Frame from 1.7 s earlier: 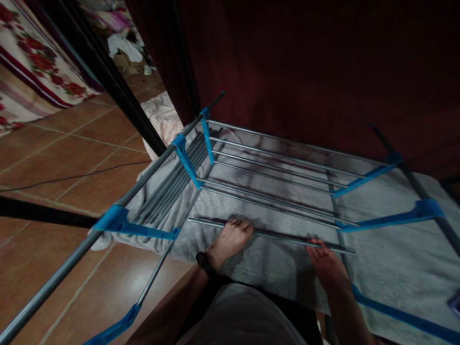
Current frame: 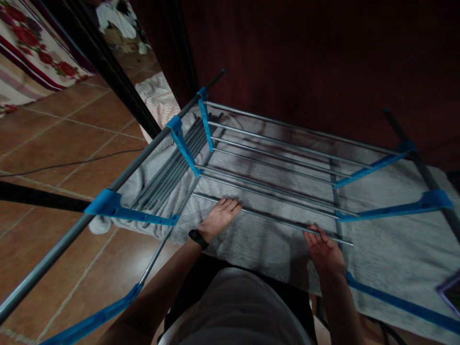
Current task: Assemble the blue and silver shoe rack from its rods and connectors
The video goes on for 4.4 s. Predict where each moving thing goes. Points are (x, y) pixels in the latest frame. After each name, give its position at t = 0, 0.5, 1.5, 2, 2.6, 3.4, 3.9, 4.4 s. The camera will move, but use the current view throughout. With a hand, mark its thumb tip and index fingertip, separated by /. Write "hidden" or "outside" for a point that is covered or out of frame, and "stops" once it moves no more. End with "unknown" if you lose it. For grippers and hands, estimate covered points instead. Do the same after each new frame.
silver metal rod: (270, 218) (262, 213) (265, 212) (266, 211) (261, 212) (262, 212) (265, 213) (267, 214)
left hand: (233, 212)/(242, 207) (231, 208)/(238, 203) (231, 209)/(235, 206) (228, 206)/(232, 200) (220, 208)/(224, 199) (219, 204)/(223, 200) (225, 203)/(228, 201) (227, 207)/(231, 205)

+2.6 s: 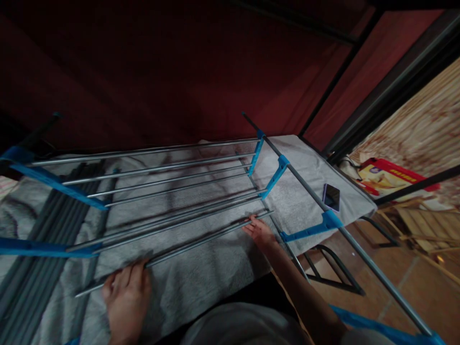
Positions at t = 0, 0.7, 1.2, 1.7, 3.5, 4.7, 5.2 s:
silver metal rod: (199, 241) (202, 241) (206, 239) (210, 237) (212, 235) (203, 236) (201, 236)
left hand: (146, 276)/(149, 260) (144, 272)/(150, 261) (155, 263)/(160, 256) (160, 265)/(166, 258) (161, 264)/(167, 253) (157, 262)/(162, 254) (154, 261)/(158, 251)

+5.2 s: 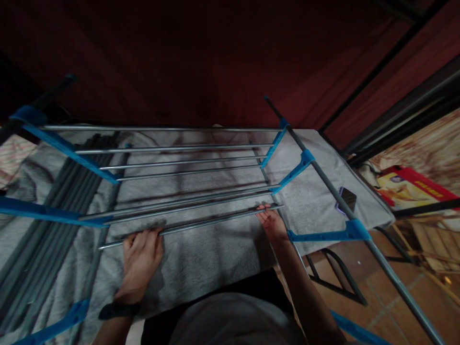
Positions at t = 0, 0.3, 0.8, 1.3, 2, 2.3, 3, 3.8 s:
silver metal rod: (207, 221) (207, 223) (206, 223) (207, 222) (207, 225) (209, 225) (209, 229) (204, 231)
left hand: (160, 239)/(164, 229) (163, 240)/(163, 236) (163, 240)/(165, 233) (164, 240)/(164, 235) (160, 240)/(165, 234) (155, 241)/(162, 232) (159, 241)/(165, 236) (161, 242)/(164, 239)
right hand: (267, 210)/(268, 207) (265, 208)/(268, 207) (269, 208)/(268, 208) (268, 206)/(269, 207) (284, 207)/(278, 210) (284, 208)/(279, 211) (284, 210)/(281, 214) (284, 208)/(284, 216)

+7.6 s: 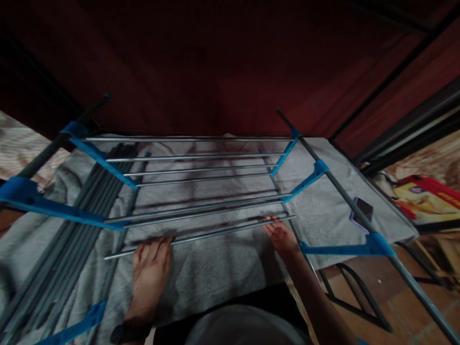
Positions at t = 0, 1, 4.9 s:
silver metal rod: (214, 233) (217, 234) (217, 245)
left hand: (169, 251)/(174, 238) (161, 260)/(162, 242) unknown
right hand: (275, 221)/(276, 220) (276, 214)/(275, 219) (294, 216)/(296, 218)

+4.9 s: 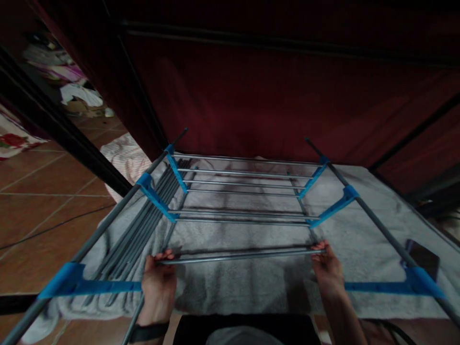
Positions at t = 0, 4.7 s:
right hand: (324, 243)/(325, 245) (306, 251)/(307, 250)

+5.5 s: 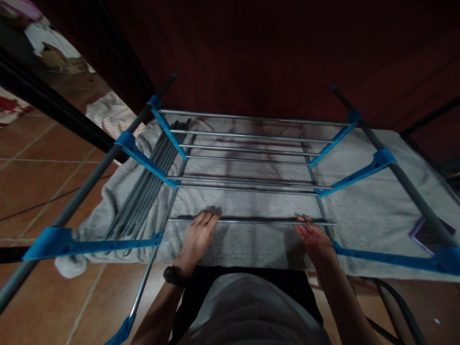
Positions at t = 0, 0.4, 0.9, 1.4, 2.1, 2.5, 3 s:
silver metal rod: (252, 221) (255, 219) (253, 217) (255, 214) (252, 214) (251, 212) (249, 211)
left hand: (215, 224)/(220, 219) (223, 222)/(229, 217) (236, 222)/(241, 218) (237, 219)/(244, 213) (239, 219)/(242, 214) (238, 217)/(241, 212) (237, 216)/(239, 212)

